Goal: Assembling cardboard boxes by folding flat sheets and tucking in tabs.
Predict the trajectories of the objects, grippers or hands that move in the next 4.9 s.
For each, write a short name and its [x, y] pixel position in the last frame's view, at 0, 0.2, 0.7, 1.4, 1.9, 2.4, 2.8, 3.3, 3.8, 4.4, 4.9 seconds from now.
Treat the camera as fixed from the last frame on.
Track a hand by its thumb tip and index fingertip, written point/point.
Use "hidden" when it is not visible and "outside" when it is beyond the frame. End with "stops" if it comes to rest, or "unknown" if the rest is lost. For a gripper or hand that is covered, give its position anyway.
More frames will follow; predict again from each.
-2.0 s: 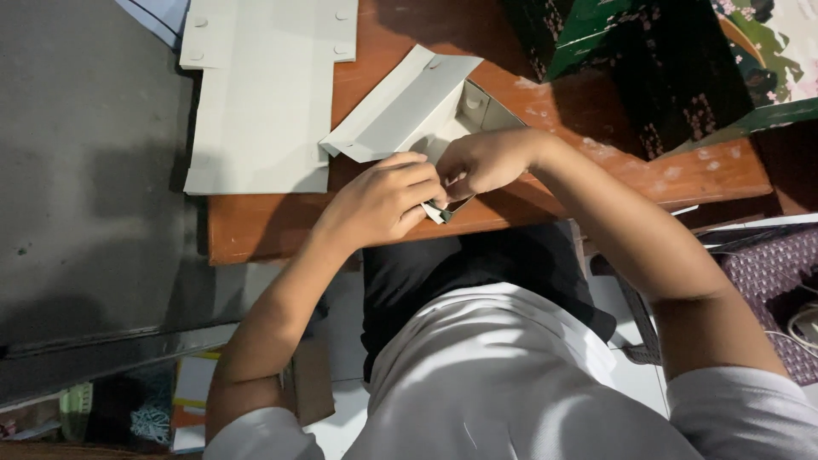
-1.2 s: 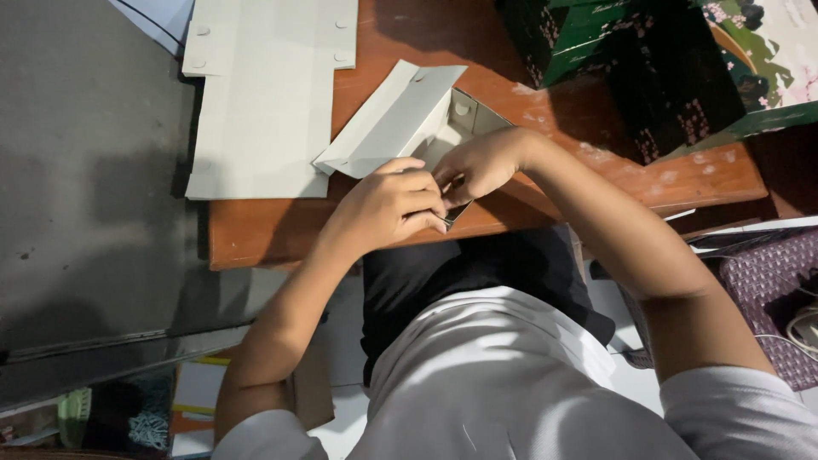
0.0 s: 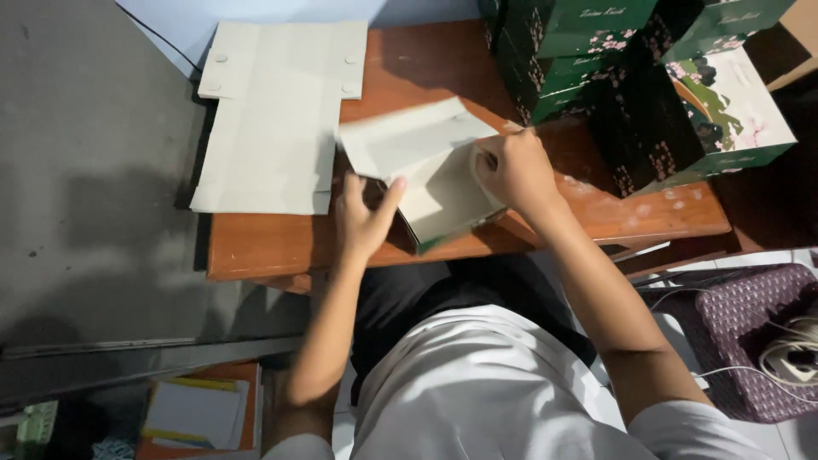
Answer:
green floral cardboard box: [428, 175] [424, 156] [426, 134] [408, 112] [402, 110] [398, 110] [394, 115] [392, 115] [402, 116] [405, 119] [418, 131]
left hand: [401, 181]/[374, 171] [395, 166]/[367, 136] [384, 117]/[351, 84] [479, 104]/[490, 91] [464, 113]/[459, 113] [465, 116]/[459, 116] [464, 120]/[458, 121] [458, 120]/[455, 115] [457, 127]/[463, 121] [478, 129]/[469, 122] [342, 86]/[350, 86]
right hand: [486, 159]/[491, 166] [468, 165]/[477, 150] [477, 90]/[471, 99] [494, 98]/[485, 106] [477, 108]/[476, 109] [473, 107]/[476, 109] [470, 112]/[472, 112] [473, 115]/[473, 115] [462, 126]/[483, 91] [461, 129]/[476, 87] [478, 110]/[484, 84]

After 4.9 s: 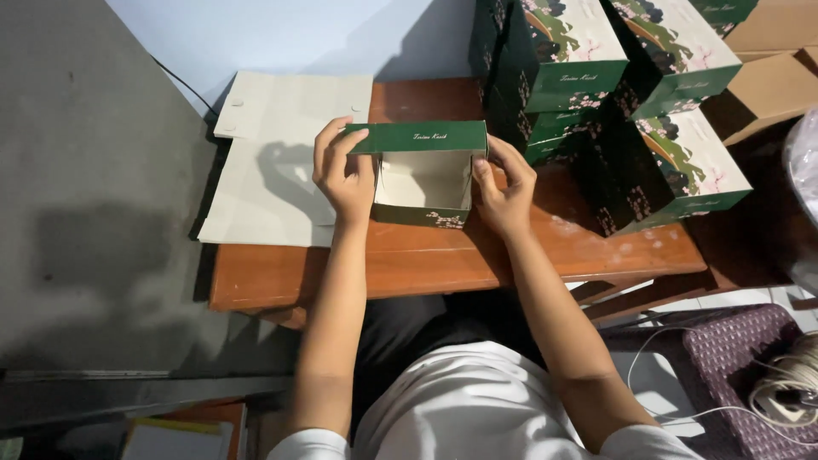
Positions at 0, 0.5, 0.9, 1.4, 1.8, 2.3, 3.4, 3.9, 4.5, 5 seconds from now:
green floral cardboard box: [424, 174] [433, 182] [438, 178] [438, 187] [440, 185] [450, 176] [453, 176] [455, 174] [459, 176] [465, 182]
left hand: [358, 133]/[365, 133] [368, 143]/[380, 152] [406, 168]/[400, 146] [391, 147]/[394, 154] [384, 154]/[372, 138] [391, 172]/[388, 172] [405, 188]/[402, 193] [408, 191]/[405, 199] [408, 191]/[405, 194] [407, 188]/[407, 189]
right hand: [478, 157]/[483, 135] [501, 154]/[498, 140] [499, 150]/[494, 137] [494, 156]/[489, 145] [495, 153]/[508, 134] [406, 184]/[408, 182] [415, 195]/[418, 194] [416, 197]/[420, 197] [418, 193]/[418, 185] [412, 192]/[416, 185]

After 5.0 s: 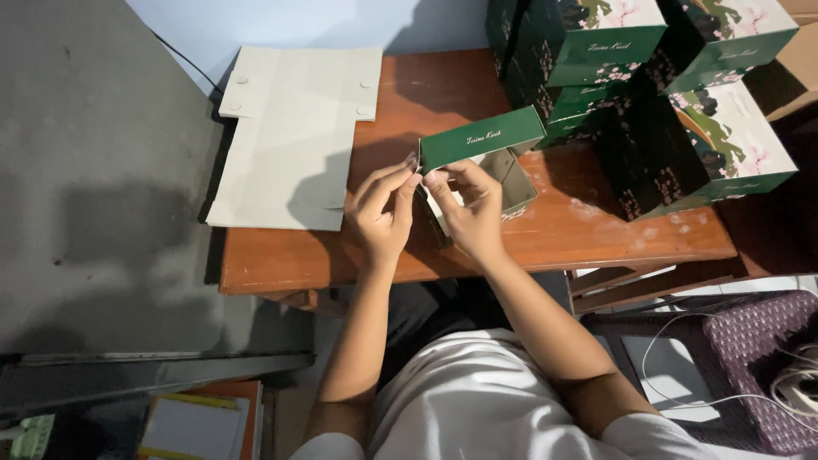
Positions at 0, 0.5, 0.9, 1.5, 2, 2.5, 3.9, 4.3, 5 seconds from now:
green floral cardboard box: [481, 164] [478, 163] [459, 185] [456, 180] [454, 180] [456, 177] [459, 199] [461, 203] [468, 202]
left hand: [419, 170]/[419, 172] [414, 161]/[414, 164] [397, 151]/[397, 163] [411, 131]/[398, 135] [417, 138]/[388, 128] [409, 176]/[400, 194] [392, 184]/[410, 155] [388, 207]/[414, 165] [433, 245]/[422, 173]
right hand: [424, 174]/[428, 167] [425, 175]/[422, 159] [491, 166]/[523, 158] [515, 143]/[499, 142] [513, 148]/[500, 144] [518, 145]/[502, 130] [503, 178]/[498, 162] [515, 213]/[504, 154] [510, 223]/[496, 191]

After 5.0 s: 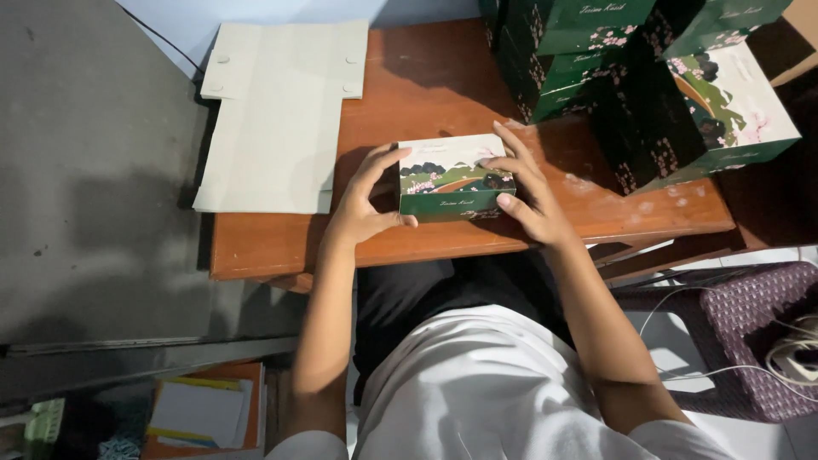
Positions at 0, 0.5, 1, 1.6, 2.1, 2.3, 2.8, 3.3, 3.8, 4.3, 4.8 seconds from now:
green floral cardboard box: [454, 179] [453, 176] [543, 160] [561, 178] [577, 182] [576, 184] [806, 98] [778, 53] [751, 47] [754, 44] [768, 43]
left hand: [419, 224]/[407, 150] [419, 218]/[418, 169] [418, 193]/[413, 142] [570, 48]/outside [558, 99]/[519, 34] [554, 99]/[517, 38] [439, 234]/[445, 191] [299, 230]/[301, 179] [296, 223]/[295, 180] stops
right hand: [497, 199]/[482, 166] [491, 218]/[486, 174] [528, 226]/[560, 177] [542, 235]/[579, 197] [556, 238]/[601, 203] [556, 237]/[602, 204] [788, 157]/outside [721, 111]/outside [687, 114]/outside [669, 120]/outside [665, 127]/[792, 126]

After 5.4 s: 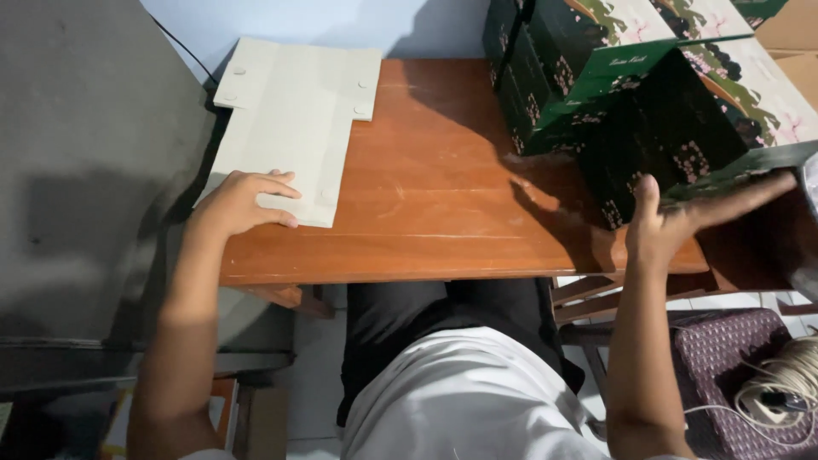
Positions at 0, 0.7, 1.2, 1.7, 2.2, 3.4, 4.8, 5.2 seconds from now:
flat cardboard box sheet: [288, 129] [260, 62] [285, 101] hidden hidden [421, 194] [432, 202] [434, 206]
left hand: [296, 228]/[300, 201] [297, 101]/[302, 112] [295, 123]/[288, 126] unknown
right hand: [651, 181]/[777, 194] [526, 226]/[513, 213] [329, 262]/[315, 220] [327, 262]/[315, 221] [435, 142]/[402, 143] [456, 171]/[470, 149] [411, 152]/[440, 89] [434, 173]/[451, 116]

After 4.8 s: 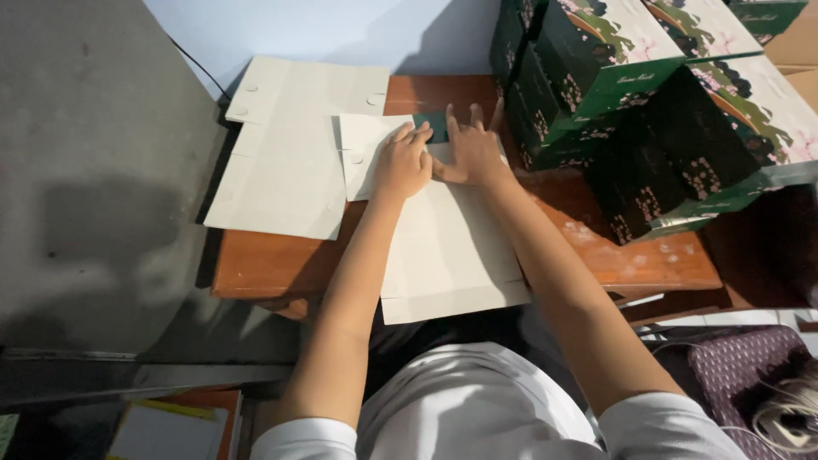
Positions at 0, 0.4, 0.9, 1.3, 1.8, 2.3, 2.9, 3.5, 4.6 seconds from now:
flat cardboard box sheet: [441, 215] [442, 220] [443, 232] [446, 234] [447, 235] [447, 234] [444, 237] [450, 241] [448, 242]
left hand: [421, 153]/[432, 132] [432, 159]/[436, 133] [394, 160]/[342, 141] [394, 163]/[385, 120] [436, 174]/[402, 137] [432, 174]/[406, 148] [388, 156]/[395, 134] [455, 214]/[473, 155] [465, 204]/[468, 183]
right hand: [421, 167]/[449, 105] [444, 187]/[460, 131] [437, 165]/[470, 102] [464, 138]/[486, 100] [450, 147]/[479, 136] [456, 146]/[486, 130] [474, 185]/[493, 138] [466, 232]/[471, 168] [467, 268]/[492, 197]

